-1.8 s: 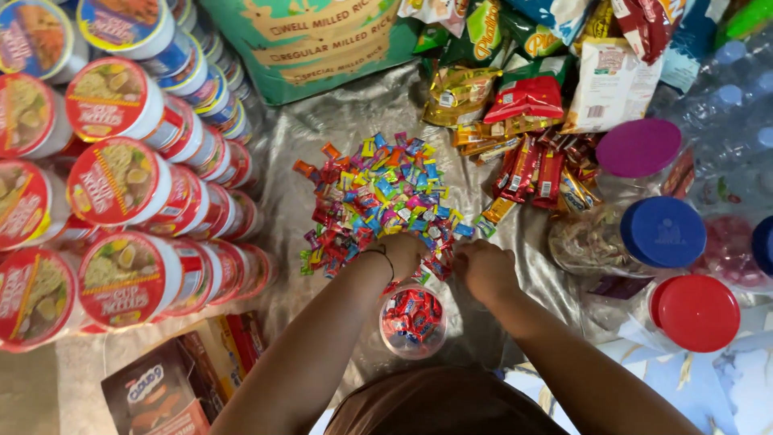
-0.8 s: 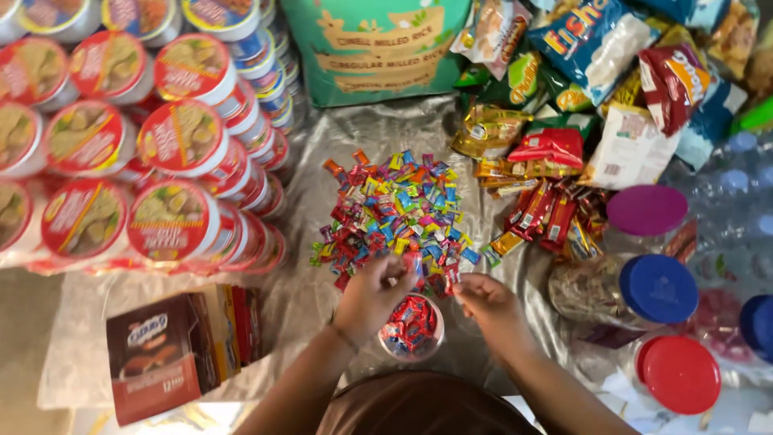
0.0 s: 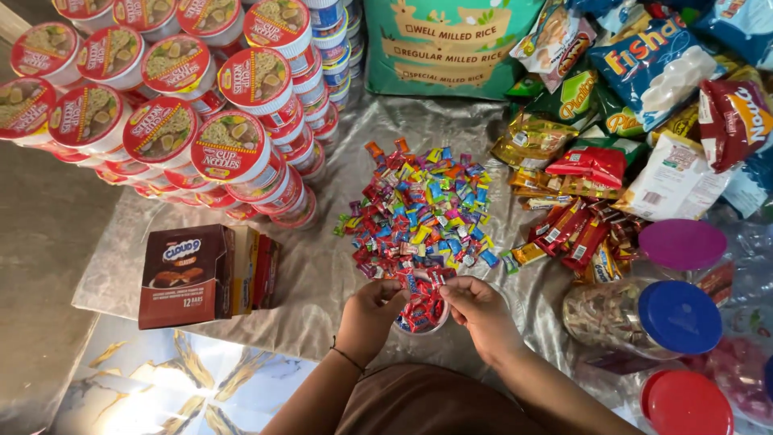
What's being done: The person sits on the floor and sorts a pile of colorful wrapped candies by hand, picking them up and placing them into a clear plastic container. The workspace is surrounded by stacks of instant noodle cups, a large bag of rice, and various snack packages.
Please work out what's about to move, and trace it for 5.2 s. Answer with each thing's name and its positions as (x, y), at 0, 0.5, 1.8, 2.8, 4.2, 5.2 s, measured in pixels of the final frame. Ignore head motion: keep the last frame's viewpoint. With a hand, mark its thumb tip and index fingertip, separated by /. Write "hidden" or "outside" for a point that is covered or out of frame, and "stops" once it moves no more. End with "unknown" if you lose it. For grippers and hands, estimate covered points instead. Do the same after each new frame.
red wrapped candy: hidden hidden hidden hidden (471, 243) (398, 291)
red wrapped candy: hidden hidden hidden (486, 252) (491, 259) (447, 290)
left hand: (405, 293)/(400, 290) (390, 293)/(392, 291) (402, 299)/(396, 297) (473, 265)/(472, 264) (481, 253)/(473, 244) (395, 304)/(393, 300)
right hand: (448, 291)/(445, 289) (436, 297)/(439, 289) (489, 287)/(485, 283) (493, 251)/(492, 246) (503, 257)/(506, 256) (465, 296)/(460, 289)

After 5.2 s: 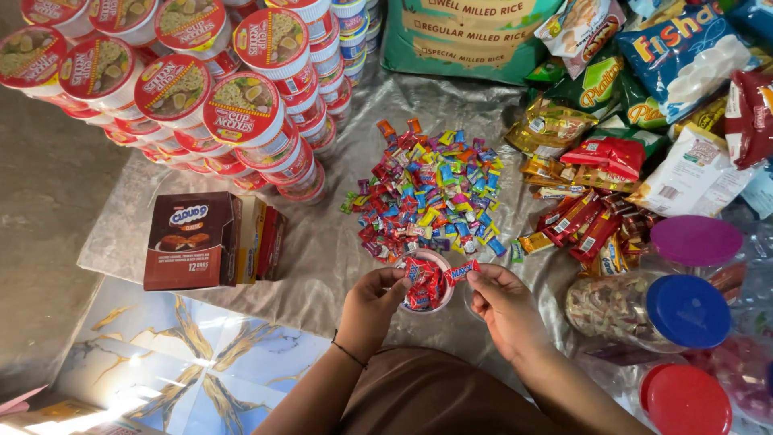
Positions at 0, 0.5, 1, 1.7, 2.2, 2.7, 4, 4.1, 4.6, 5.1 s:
clear plastic candy container: (424, 283) (424, 283) (424, 283) (424, 283) (424, 283) (423, 280) (455, 315) stops
red wrapped candy: (460, 272) (456, 275) (439, 271) hidden hidden hidden hidden hidden hidden hidden
red wrapped candy: hidden hidden hidden hidden hidden hidden hidden hidden (443, 265) (447, 289)
red wrapped candy: hidden hidden hidden hidden hidden hidden hidden (480, 256) (507, 293) (484, 299)
left hand: (407, 282)/(405, 278) (408, 286)/(406, 284) (405, 283)/(402, 280) (405, 285)/(403, 281) (414, 283)/(413, 278) (411, 272)/(405, 237) (418, 268)/(432, 260) (423, 268)/(433, 259) (435, 276)/(440, 269) (438, 300)/(440, 291)
right hand: (477, 278)/(473, 271) (471, 280)/(469, 277) (449, 274)/(451, 271) (504, 261)/(499, 259) (516, 273)/(510, 270) (520, 281)/(514, 275) (472, 264)/(481, 259) (474, 263)/(484, 260) (507, 304)/(510, 306) (488, 321)/(491, 317)

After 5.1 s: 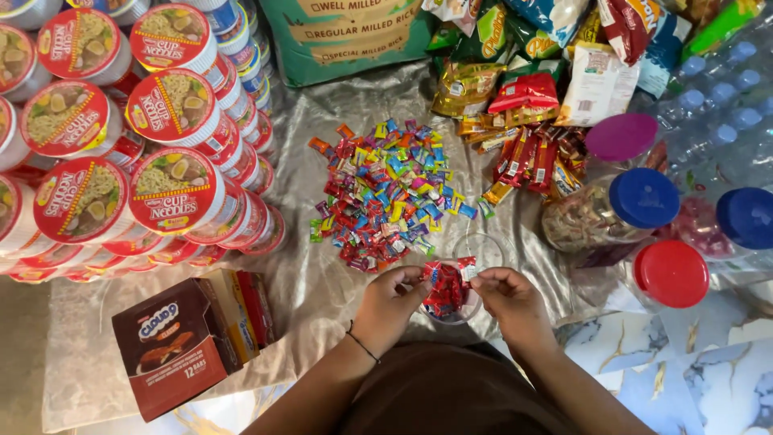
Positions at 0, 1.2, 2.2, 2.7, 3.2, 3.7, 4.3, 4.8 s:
red wrapped candy: (466, 267) (456, 281) hidden hidden hidden hidden hidden hidden
red wrapped candy: hidden hidden hidden hidden hidden hidden (372, 182) (423, 181)
left hand: (429, 286)/(425, 278) (420, 288)/(420, 284) (439, 286)/(440, 280) (440, 292)/(446, 284) (372, 253)/(378, 235) (372, 227)/(362, 216) (372, 227)/(365, 215) (390, 201)/(385, 193)
right hand: (479, 285)/(478, 280) (468, 289)/(464, 278) (508, 276)/(502, 271) (511, 278)/(506, 275) (493, 234)/(487, 231) (397, 181)/(399, 175) (383, 184)/(380, 179) (430, 182)/(432, 186)

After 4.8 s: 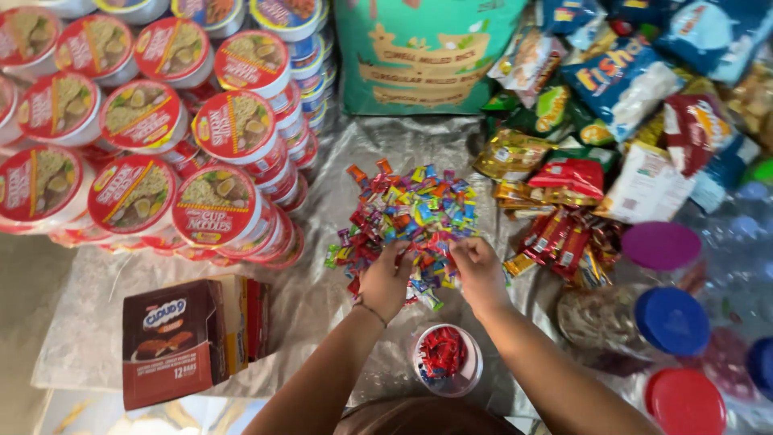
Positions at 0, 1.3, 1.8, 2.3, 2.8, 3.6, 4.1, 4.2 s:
red wrapped candy: (407, 250) (447, 338) (449, 341) (451, 341) (459, 370) hidden hidden hidden
red wrapped candy: (448, 243) (484, 351) hidden hidden hidden hidden hidden hidden
left hand: (410, 258)/(407, 247) (434, 351)/(437, 342) (436, 352)/(440, 342) (439, 353)/(442, 343) (460, 381)/(461, 373) (414, 342)/(423, 332) (376, 296)/(368, 296) (375, 295)/(367, 295)
right hand: (455, 246)/(456, 250) (499, 365)/(498, 363) (499, 378)/(494, 370) (538, 366)/(531, 366) (536, 364)/(528, 363) (528, 325)/(518, 322) (413, 277)/(413, 273) (400, 274)/(406, 265)

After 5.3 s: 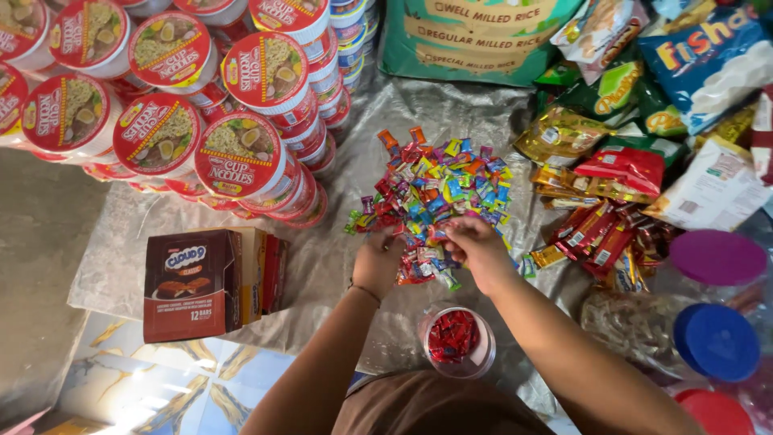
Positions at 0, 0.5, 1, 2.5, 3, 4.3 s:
red wrapped candy: (394, 232) (460, 298) (464, 303) (466, 309) hidden hidden
red wrapped candy: (442, 231) (508, 299) (521, 316) hidden hidden hidden
left hand: (401, 238)/(398, 232) (451, 299)/(454, 300) (457, 303)/(457, 304) (462, 312)/(460, 313) (498, 331)/(496, 328) (420, 285)/(409, 261)
right hand: (449, 231)/(450, 226) (528, 307)/(532, 305) (540, 326)/(538, 321) (580, 326)/(567, 333) (592, 323)/(578, 329) (427, 282)/(427, 259)

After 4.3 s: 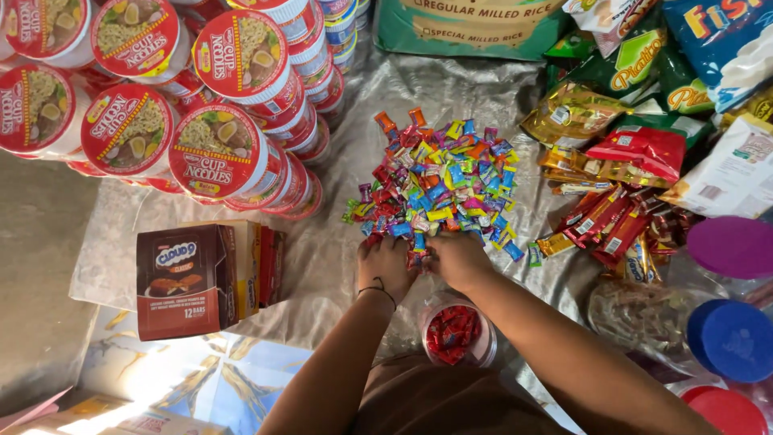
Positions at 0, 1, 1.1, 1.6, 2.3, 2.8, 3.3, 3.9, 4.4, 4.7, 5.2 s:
red wrapped candy: hidden (419, 253) (440, 275) (468, 299) (471, 308) (467, 310) (467, 306) (485, 326) hidden hidden hidden
red wrapped candy: (422, 259) (501, 271) (514, 289) (521, 307) (515, 319) hidden hidden hidden hidden hidden hidden
red wrapped candy: hidden hidden hidden hidden (448, 266) (448, 266) (448, 266) (448, 266) (448, 266) (428, 259) (433, 251)
left hand: (418, 269)/(406, 245) (416, 249)/(417, 250) (431, 264)/(433, 265) (463, 295)/(472, 290) (462, 301)/(464, 298) (459, 305)/(459, 302) (458, 301)/(458, 300) (479, 325)/(487, 316) (394, 245)/(397, 232) (376, 253)/(377, 239) (376, 247)/(366, 231)
right hand: (425, 266)/(425, 242) (513, 271)/(509, 268) (525, 288)/(518, 285) (529, 319)/(523, 304) (515, 330)/(517, 323) (521, 341)/(515, 329) (550, 328)/(554, 315) (558, 315)/(562, 305) (514, 262)/(508, 256) (434, 261)/(432, 252) (435, 263)/(436, 244)

